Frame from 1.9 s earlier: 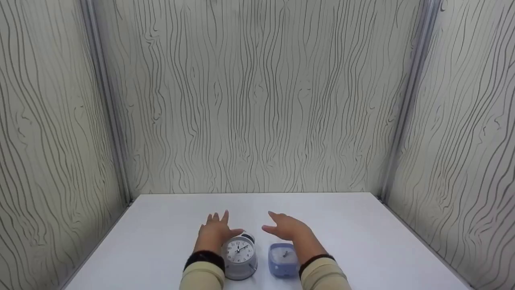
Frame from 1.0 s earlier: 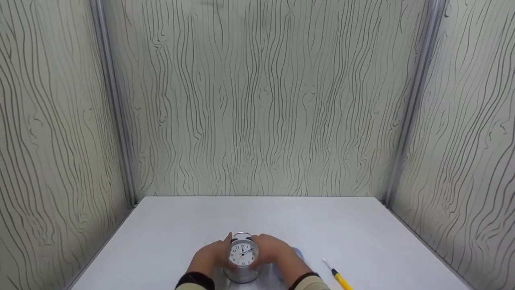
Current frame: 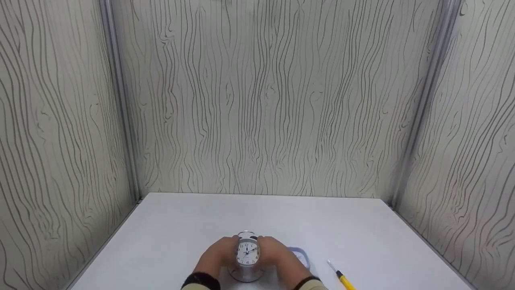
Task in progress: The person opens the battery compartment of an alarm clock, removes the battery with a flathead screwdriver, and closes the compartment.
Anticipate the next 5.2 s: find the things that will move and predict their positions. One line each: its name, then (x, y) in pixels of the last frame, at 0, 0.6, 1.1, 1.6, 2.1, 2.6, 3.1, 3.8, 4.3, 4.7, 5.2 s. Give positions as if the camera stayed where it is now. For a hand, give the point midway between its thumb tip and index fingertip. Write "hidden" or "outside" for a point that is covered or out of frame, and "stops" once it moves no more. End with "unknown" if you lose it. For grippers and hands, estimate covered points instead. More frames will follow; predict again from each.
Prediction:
white round alarm clock with black back: (247, 259) (249, 255) (251, 245) (255, 247) (260, 245) (262, 243) (255, 227) (263, 227) (268, 235) (270, 239) (270, 243)
left hand: (249, 261) (251, 256) (255, 247) (262, 250) (266, 248) (266, 246) (258, 232) (266, 235) (264, 228) (267, 236) (261, 244)
right hand: (253, 263) (258, 263) (260, 252) (264, 258) (267, 249) (262, 233) (264, 216) (265, 223) (265, 235) (266, 243) (287, 231)

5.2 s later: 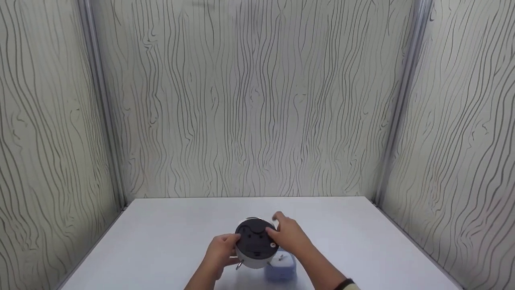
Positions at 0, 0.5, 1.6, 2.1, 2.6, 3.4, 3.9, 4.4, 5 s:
white round alarm clock with black back: (256, 242) (251, 260) (241, 272) stops
black battery cover: (257, 253) (251, 270) (242, 287) stops
left hand: (248, 244) (241, 267) (233, 277) unknown
right hand: (273, 231) (272, 253) (261, 268) (261, 272) (258, 270) (248, 287) outside stops

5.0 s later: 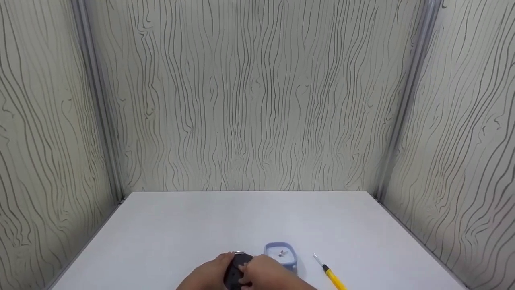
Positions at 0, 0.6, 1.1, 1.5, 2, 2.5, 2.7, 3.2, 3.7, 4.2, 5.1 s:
black battery cover: (238, 287) (239, 285) (241, 281) (270, 271) (282, 287) outside outside outside outside hidden hidden
right hand: outside (251, 289) (255, 283) (278, 274) (290, 289) outside outside (296, 288) (316, 270) (330, 267) (334, 280)

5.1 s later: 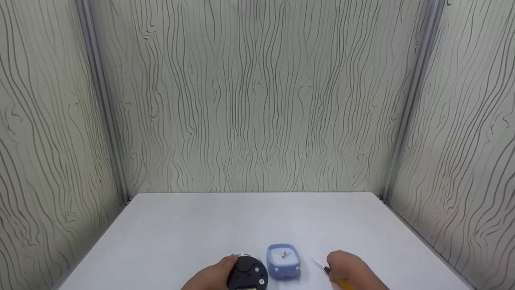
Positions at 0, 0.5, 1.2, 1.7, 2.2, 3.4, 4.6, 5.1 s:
yellow flathead screwdriver: (333, 275) (329, 257) (284, 247) (261, 249) (253, 245) (214, 265) (231, 270) (230, 271)
left hand: (250, 282) (249, 282) (249, 283) (260, 268) (262, 257) (219, 273) (236, 273) (235, 275)
right hand: (338, 282) (331, 264) (286, 256) (265, 258) (256, 253) (269, 275) (267, 278) (268, 281)

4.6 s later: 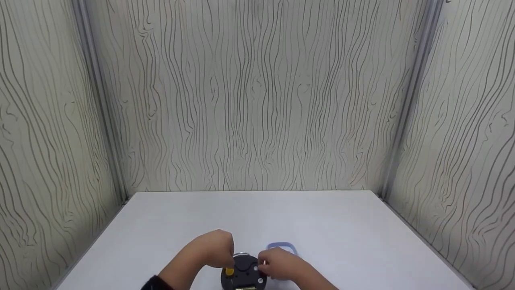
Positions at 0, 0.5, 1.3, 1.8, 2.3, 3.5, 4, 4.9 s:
yellow flathead screwdriver: (229, 270) (228, 270) (213, 274) (210, 288) outside (212, 266) (231, 256) (256, 247)
left hand: (234, 272) (233, 275) (220, 281) outside outside (215, 277) (237, 270) (259, 266)
right hand: (266, 277) (267, 280) (268, 278) (267, 277) (268, 277) (263, 271) (254, 268) (261, 250)

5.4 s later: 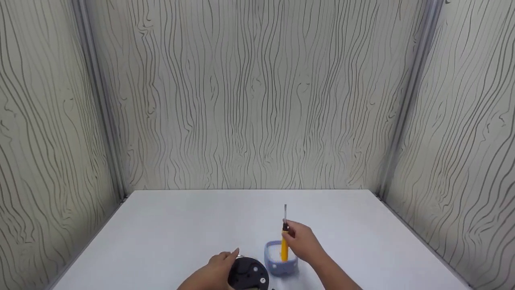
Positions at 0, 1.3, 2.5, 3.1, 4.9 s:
yellow flathead screwdriver: (285, 236) (320, 267) hidden (321, 269) (321, 269)
right hand: (287, 235) (325, 266) (293, 257) (248, 286) (244, 288)

